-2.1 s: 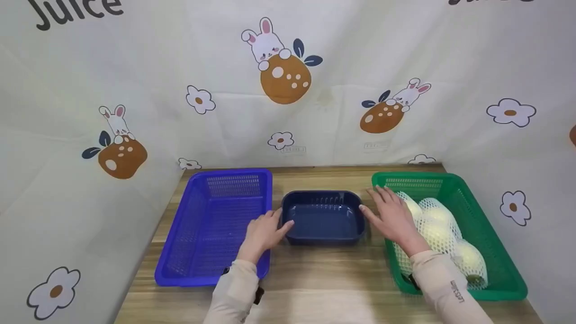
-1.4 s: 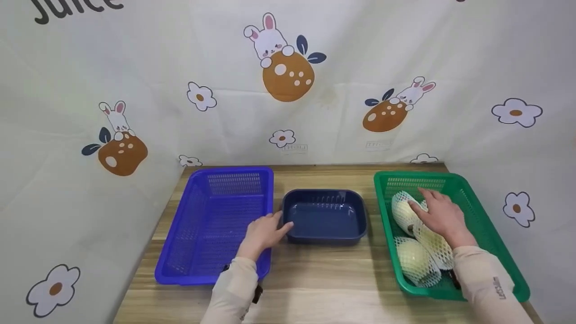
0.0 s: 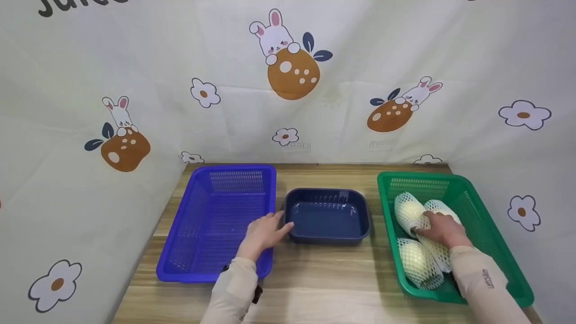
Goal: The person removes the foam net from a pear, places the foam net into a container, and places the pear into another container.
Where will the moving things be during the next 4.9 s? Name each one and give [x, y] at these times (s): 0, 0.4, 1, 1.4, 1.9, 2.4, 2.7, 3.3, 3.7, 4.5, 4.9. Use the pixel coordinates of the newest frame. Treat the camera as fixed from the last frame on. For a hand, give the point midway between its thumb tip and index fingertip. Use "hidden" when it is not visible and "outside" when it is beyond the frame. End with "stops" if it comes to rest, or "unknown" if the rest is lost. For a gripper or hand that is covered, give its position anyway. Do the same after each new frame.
yellow pear: [436, 245] [437, 246] [437, 246] [438, 244] [442, 238] [434, 224] [420, 214] [372, 218] [347, 232] [328, 259] [329, 261]
white foam net: [437, 249] [439, 251] [439, 250] [441, 250] [443, 242] [436, 230] [423, 219] [374, 223] [348, 235] [329, 260] [330, 262]
right hand: [415, 226] [422, 234] [422, 233] [424, 232] [425, 225] [417, 213] [405, 206] [360, 214] [336, 232] [320, 260] [320, 264]

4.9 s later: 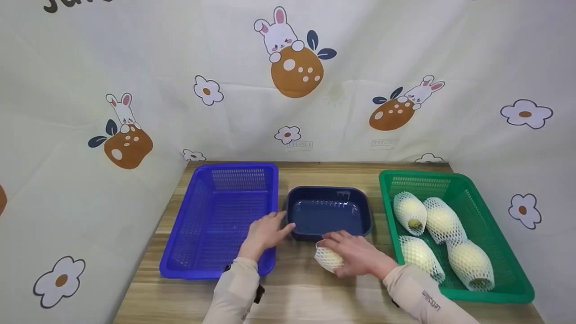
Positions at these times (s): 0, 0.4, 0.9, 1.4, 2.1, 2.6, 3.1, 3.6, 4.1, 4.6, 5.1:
left hand: [286, 221] [287, 221] [286, 221] [287, 221] [295, 221] [320, 242] [323, 257] [327, 258] stops
right hand: [323, 261] [323, 261] [322, 265] [323, 266] [326, 263] [332, 262] stops

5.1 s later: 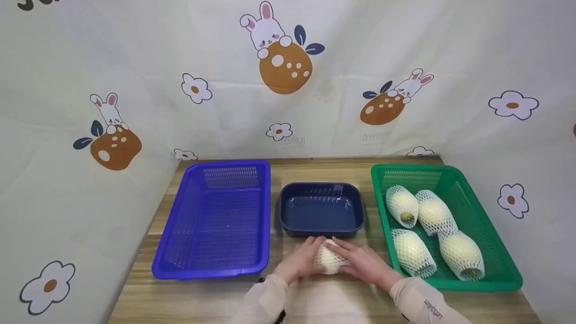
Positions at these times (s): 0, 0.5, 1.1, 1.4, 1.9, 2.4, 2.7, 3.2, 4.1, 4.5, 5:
right hand: [329, 259] [333, 259] [332, 259] [336, 259] [331, 259] [336, 258] [334, 261] [333, 259] [333, 257] [335, 253] [338, 248]

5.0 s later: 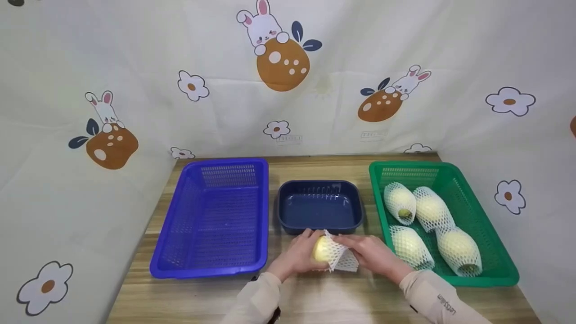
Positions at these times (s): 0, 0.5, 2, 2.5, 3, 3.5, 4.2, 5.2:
yellow pear: [323, 249] [325, 248] [293, 217] [265, 196] [243, 185] [237, 189] [232, 212] [238, 220]
white foam net: [340, 255] [343, 252] [336, 214] [330, 198] [325, 184] [321, 182] [317, 191] [321, 212]
left hand: [324, 252] [324, 250] [293, 220] [265, 198] [244, 187] [236, 191] [233, 213] [235, 217]
right hand: [337, 245] [341, 245] [344, 214] [336, 197] [330, 184] [325, 183] [320, 192] [318, 207]

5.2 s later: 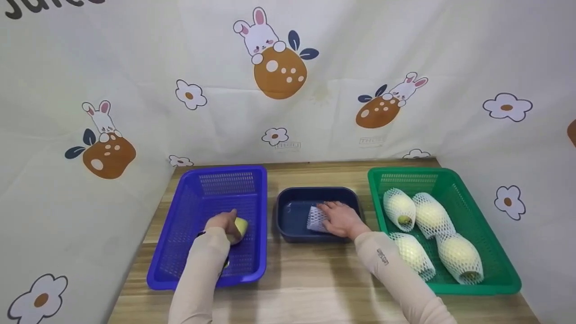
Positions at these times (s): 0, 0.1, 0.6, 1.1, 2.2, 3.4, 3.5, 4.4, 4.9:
yellow pear: [237, 229] [237, 228] [238, 228] [236, 231] [226, 224] stops
white foam net: [320, 220] [320, 220] [321, 219] [326, 212] [331, 213] stops
pear wrapped in white foam net: [411, 253] [411, 253] [411, 253] [411, 253] [411, 253] [410, 258] [410, 258] [408, 258] [406, 239]
left hand: [233, 226] [233, 226] [233, 227] [234, 225] [266, 214] [267, 227] stops
right hand: [317, 215] [317, 216] [316, 215] [320, 203] [378, 193] [392, 249] [392, 251] [393, 254] [393, 235]

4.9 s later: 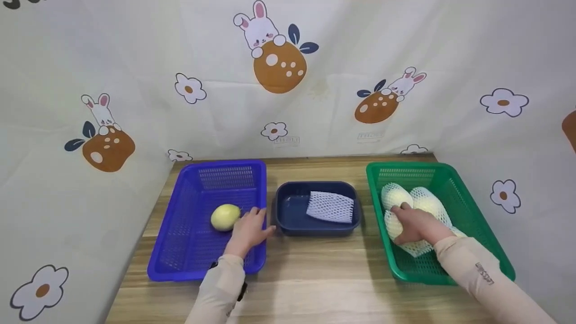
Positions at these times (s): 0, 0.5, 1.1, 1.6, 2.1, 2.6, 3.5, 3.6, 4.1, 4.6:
pear wrapped in white foam net: [403, 230] [395, 208] [336, 247] [323, 261] stops
left hand: [266, 220] [266, 221] [267, 221] [267, 221] [267, 222] [267, 222] [267, 222] [267, 222] [292, 229] [307, 251]
right hand: [390, 228] [387, 209] [330, 250] [319, 264] [318, 264] [319, 262] [315, 263] [314, 263] [316, 258] [319, 261]

